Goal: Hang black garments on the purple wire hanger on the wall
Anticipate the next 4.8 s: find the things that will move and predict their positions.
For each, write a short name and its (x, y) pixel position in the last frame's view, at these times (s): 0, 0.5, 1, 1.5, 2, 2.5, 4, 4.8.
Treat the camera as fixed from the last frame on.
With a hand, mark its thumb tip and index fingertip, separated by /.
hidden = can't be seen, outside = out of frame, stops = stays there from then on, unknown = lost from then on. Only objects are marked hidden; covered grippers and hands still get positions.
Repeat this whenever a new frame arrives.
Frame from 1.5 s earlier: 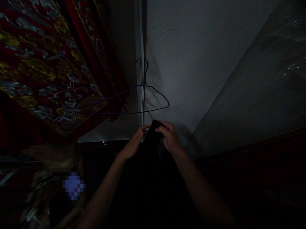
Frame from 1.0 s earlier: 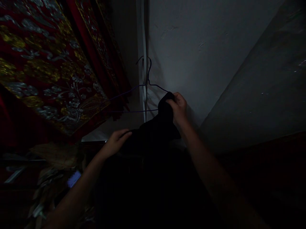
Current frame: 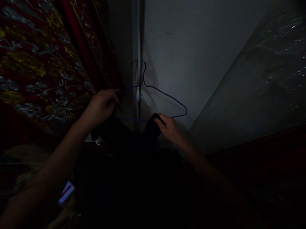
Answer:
black short-sleeved garment: (131, 165) (135, 164) (134, 160) (138, 148) (146, 146) (141, 144) (131, 139) (140, 140)
purple wire hanger: (143, 97) (147, 97) (149, 96) (143, 93) (143, 94) (140, 94) (131, 85) (136, 94)
left hand: (116, 103)/(118, 101) (106, 112)/(104, 117) (95, 105)/(92, 116) (124, 95)/(123, 96) (119, 91)/(122, 90) (111, 96)/(112, 94) (118, 81)/(119, 75) (138, 146)/(139, 141)
right hand: (155, 117)/(159, 124) (159, 116)/(163, 122) (162, 113)/(166, 119) (184, 108)/(179, 107) unknown

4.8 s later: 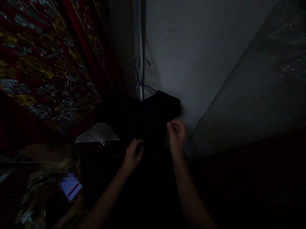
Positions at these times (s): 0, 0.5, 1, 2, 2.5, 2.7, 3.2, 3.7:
black short-sleeved garment: (144, 140) (141, 141) (141, 141) (141, 143) (131, 148) (135, 154) (144, 172) (139, 161)
left hand: (143, 146)/(143, 141) (141, 153)/(138, 146) (143, 153)/(141, 149) (136, 99)/(137, 100) unknown
right hand: (166, 124)/(169, 124) (141, 149)/(144, 155) (145, 145)/(144, 148) (144, 108)/(145, 112) (141, 135)/(143, 141) (147, 137)/(147, 142) (143, 139)/(142, 143) (154, 112)/(154, 115)

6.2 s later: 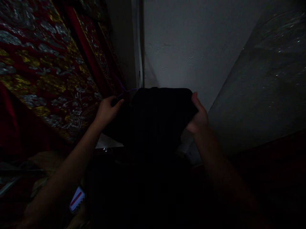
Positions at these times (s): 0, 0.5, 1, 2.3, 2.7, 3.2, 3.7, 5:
black short-sleeved garment: (153, 140) (139, 161) (147, 145) (140, 148) (138, 148) (137, 149) (143, 144) (136, 155)
purple wire hanger: (130, 94) (128, 125) (158, 95) (146, 101) stops
left hand: (125, 100)/(122, 103) (141, 114)/(146, 125) (119, 132)/(127, 131) (133, 157)/(127, 149) (130, 159)/(126, 153) (126, 154)/(122, 152) (145, 155)/(146, 159) (107, 129)/(108, 131)
right hand: (192, 91)/(173, 95) (144, 140)/(146, 116) (173, 118)/(176, 95) (147, 150)/(148, 155) (144, 154)/(144, 156) (144, 158)/(143, 162) (147, 145)/(146, 151) (146, 142)/(145, 146)

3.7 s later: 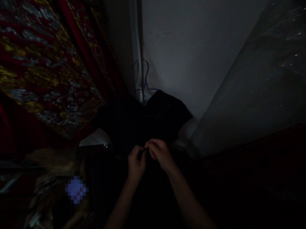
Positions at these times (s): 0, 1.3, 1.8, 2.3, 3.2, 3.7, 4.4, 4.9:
black short-sleeved garment: (142, 139) (136, 150) (147, 177) (147, 163) (143, 162) (155, 150) (151, 143) (138, 178)
purple wire hanger: (145, 95) (145, 95) (145, 95) (145, 95) (152, 97) (145, 94) (145, 93) (127, 121)
left hand: (145, 150)/(146, 153) (106, 125)/(107, 127) (140, 132)/(141, 132) (141, 150)/(142, 150) (125, 105)/(130, 99) (122, 100)/(124, 98) (116, 100)/(119, 96) (129, 116)/(137, 114)
right hand: (147, 140)/(146, 146) (146, 137)/(145, 141) (146, 143)/(144, 140) (159, 112)/(154, 108) (165, 118)/(163, 120) unknown

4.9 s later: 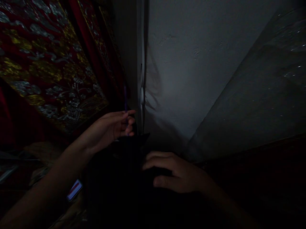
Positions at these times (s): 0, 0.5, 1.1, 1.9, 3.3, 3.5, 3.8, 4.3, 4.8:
black short-sleeved garment: (134, 178) (132, 162) (140, 129) (141, 141) (135, 140) (131, 147) (136, 148) (144, 179) (143, 160)
purple wire hanger: (127, 121) (119, 114) (133, 83) (139, 96) stops
left hand: (129, 115)/(137, 114) (118, 105)/(115, 99) (137, 134)/(136, 129) (141, 152)/(142, 150) (112, 94)/(112, 94) (92, 115)/(94, 117) (118, 136)/(118, 139) (143, 136)/(144, 137) (133, 152)/(134, 151)
right hand: (152, 178)/(144, 168) (161, 116)/(159, 119) (186, 82)/(178, 84) (144, 148)/(146, 154) (141, 121)/(142, 125) (141, 135)/(141, 141) (153, 138)/(152, 144) (141, 147)/(140, 142) (153, 115)/(149, 112)

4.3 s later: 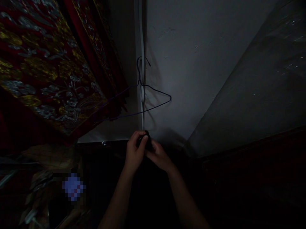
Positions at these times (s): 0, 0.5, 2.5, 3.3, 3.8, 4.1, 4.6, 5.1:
black short-sleeved garment: (148, 178) (145, 159) (141, 136) (139, 164) (146, 140) (144, 142) (133, 140) (143, 138)
purple wire hanger: (140, 97) (140, 97) (139, 90) (129, 130) (161, 90) (145, 91) stops
left hand: (144, 135)/(145, 135) (135, 151)/(136, 150) (115, 93)/(117, 94) (152, 120)/(153, 130) (103, 112)/(120, 112) (124, 130)/(120, 126) (121, 142)/(115, 140) (147, 149)/(148, 146)
right hand: (143, 146)/(142, 141) (154, 113)/(149, 110) (193, 90)/(175, 99) (145, 138)/(144, 114) (172, 115)/(180, 94) (166, 115)/(171, 89) (143, 138)/(143, 145) (146, 143)/(146, 151)

